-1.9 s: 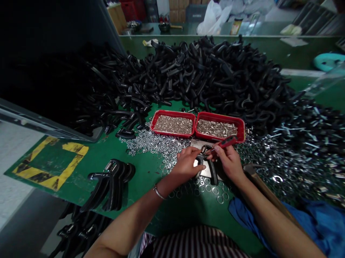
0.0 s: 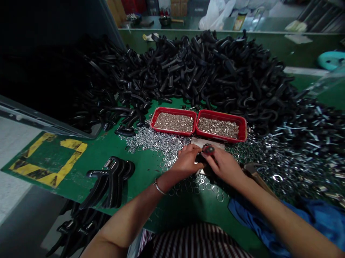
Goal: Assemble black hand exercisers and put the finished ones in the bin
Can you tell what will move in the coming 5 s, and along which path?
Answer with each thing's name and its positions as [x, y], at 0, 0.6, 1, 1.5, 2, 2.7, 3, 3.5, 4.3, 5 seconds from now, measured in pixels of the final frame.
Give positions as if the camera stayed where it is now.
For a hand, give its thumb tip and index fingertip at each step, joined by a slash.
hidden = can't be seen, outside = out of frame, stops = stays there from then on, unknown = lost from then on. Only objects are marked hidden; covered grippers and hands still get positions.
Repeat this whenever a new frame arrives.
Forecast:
black hand exerciser: [202, 159] [207, 157] [206, 160] [206, 160] [211, 159] [206, 159] [204, 159] [206, 159] stops
red-handled screwdriver: [208, 150] [229, 157] hidden hidden hidden [231, 158] stops
wooden-handled claw hammer: [266, 188] [266, 188] [266, 188] [266, 188] [266, 188] [266, 188] [266, 188] [267, 184] [269, 177] [254, 177]
left hand: [205, 165]/[204, 153] [202, 153]/[202, 142] [168, 120]/[167, 120] [199, 147]/[198, 148] [205, 157]/[203, 157] [196, 152]/[198, 151] [189, 150]/[192, 149] [181, 131]/[184, 132] [178, 119]/[180, 118] [204, 144]/[205, 145]
right hand: [206, 153]/[205, 152] [232, 160]/[235, 156] [191, 126]/[191, 128] [181, 124]/[182, 124] [213, 141]/[212, 141] [209, 158]/[208, 157] [209, 159]/[208, 158] [245, 168]/[242, 162] [248, 177]/[243, 173] [243, 170]/[244, 180]

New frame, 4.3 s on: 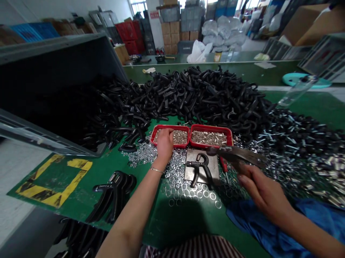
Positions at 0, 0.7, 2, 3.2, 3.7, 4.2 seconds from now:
black hand exerciser: [201, 167] [201, 167] [205, 167] [141, 183] [107, 197] [109, 193]
stack of black hand exercisers: [115, 192] [115, 192] [115, 192] [115, 192] [110, 202] [109, 201]
wooden-handled claw hammer: [251, 176] [241, 177] [233, 163] hidden hidden hidden
left hand: [173, 134]/[175, 133] [197, 153]/[198, 154] [201, 170]/[202, 166] [132, 194]/[130, 192] [93, 202]/[91, 216] [102, 200]/[117, 201]
right hand: [234, 177]/[231, 175] [231, 172]/[234, 183] [221, 158]/[221, 160] unknown

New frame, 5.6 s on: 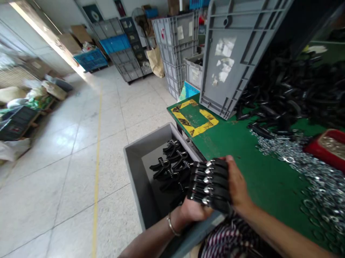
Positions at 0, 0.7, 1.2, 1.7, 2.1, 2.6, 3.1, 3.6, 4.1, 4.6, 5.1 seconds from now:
stack of black hand exercisers: [210, 185] [156, 161] [158, 159] [159, 159] hidden hidden hidden hidden hidden hidden hidden
left hand: [220, 196]/[219, 194] [148, 158]/[148, 158] unknown
right hand: [230, 158]/[213, 158] [170, 165]/[167, 159] [169, 166]/[166, 161] [212, 211]/[203, 205] outside/[292, 251] unknown

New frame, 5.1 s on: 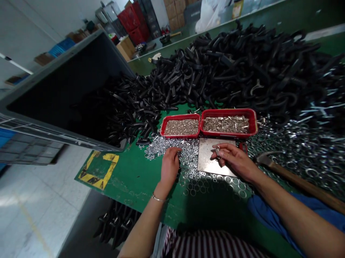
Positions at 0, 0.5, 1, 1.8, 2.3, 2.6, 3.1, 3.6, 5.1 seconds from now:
curved black plastic handle: hidden hidden hidden hidden hidden hidden [185, 158] [207, 167] [208, 166]
metal coil spring: [216, 151] [219, 155] [219, 157] [215, 159] [216, 152] [217, 155] [217, 151] [214, 157] [203, 155]
left hand: [177, 155]/[182, 152] [190, 161]/[190, 160] [213, 159]/[211, 157] [212, 162]/[214, 160] [144, 141]/[142, 146] [143, 138]/[141, 141] [187, 158]/[184, 145] [211, 170]/[209, 157] [211, 155]/[211, 157]
right hand: [220, 152]/[216, 147] [221, 152]/[220, 148] [220, 157]/[219, 154] [218, 156]/[218, 152] [217, 155]/[216, 148] [217, 156]/[217, 152] [218, 151]/[219, 148] [209, 159]/[210, 156] [217, 167]/[217, 162]

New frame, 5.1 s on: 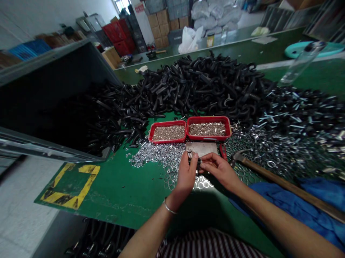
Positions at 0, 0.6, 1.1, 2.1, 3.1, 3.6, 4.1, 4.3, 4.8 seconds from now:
curved black plastic handle: [195, 165] [195, 162] [197, 165] [198, 161] [198, 163] [196, 164] [194, 162] [195, 164] [200, 160]
metal coil spring: [190, 155] [186, 147] [189, 148] [193, 149] [192, 153] [188, 154] [188, 154] [189, 155] [200, 153]
left hand: [197, 154]/[197, 157] [196, 145]/[196, 149] [195, 147]/[196, 152] [200, 150]/[198, 154] [199, 154]/[200, 153] [193, 152]/[194, 156] [195, 153]/[195, 155] [193, 155]/[193, 157] [214, 148]/[211, 146]
right hand: [203, 164]/[203, 161] [260, 147]/[253, 143] [275, 123]/[277, 122] [206, 155]/[207, 163] [205, 158]/[202, 172] [202, 162]/[203, 163] [201, 163]/[199, 165] [203, 162]/[204, 166] [251, 163]/[244, 161]

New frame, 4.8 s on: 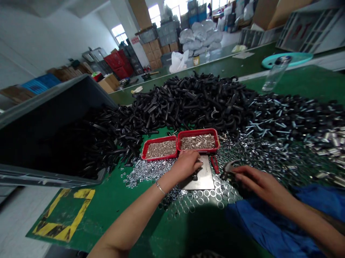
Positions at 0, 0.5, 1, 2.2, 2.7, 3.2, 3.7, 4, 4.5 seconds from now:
wooden-handled claw hammer: [264, 191] [265, 188] [248, 181] [235, 184] [238, 183] [241, 183] stops
curved black plastic handle: [193, 174] [189, 171] [191, 170] [193, 172] [190, 176] [190, 174] [192, 173] [193, 176] [200, 187]
hooked black plastic handle: hidden hidden hidden hidden hidden hidden [177, 114] [178, 151] [184, 174]
metal coil spring: [190, 168] [200, 165] [200, 165] hidden [198, 171] [200, 167] [201, 165] [198, 163] [197, 168]
left hand: [202, 162]/[200, 160] [189, 139]/[190, 139] [189, 159]/[189, 160] [197, 181]/[190, 156] [194, 185]/[182, 165] [177, 128]/[177, 128] [183, 119]/[181, 114] [179, 147]/[183, 147] [187, 171]/[188, 179]
right hand: [237, 176]/[232, 174] [251, 184]/[250, 178] [235, 172]/[236, 170] [223, 179]/[208, 165] [200, 167]/[197, 164] [198, 166]/[197, 167] [202, 160]/[200, 163] [197, 164]/[195, 165] [195, 170]/[199, 175]

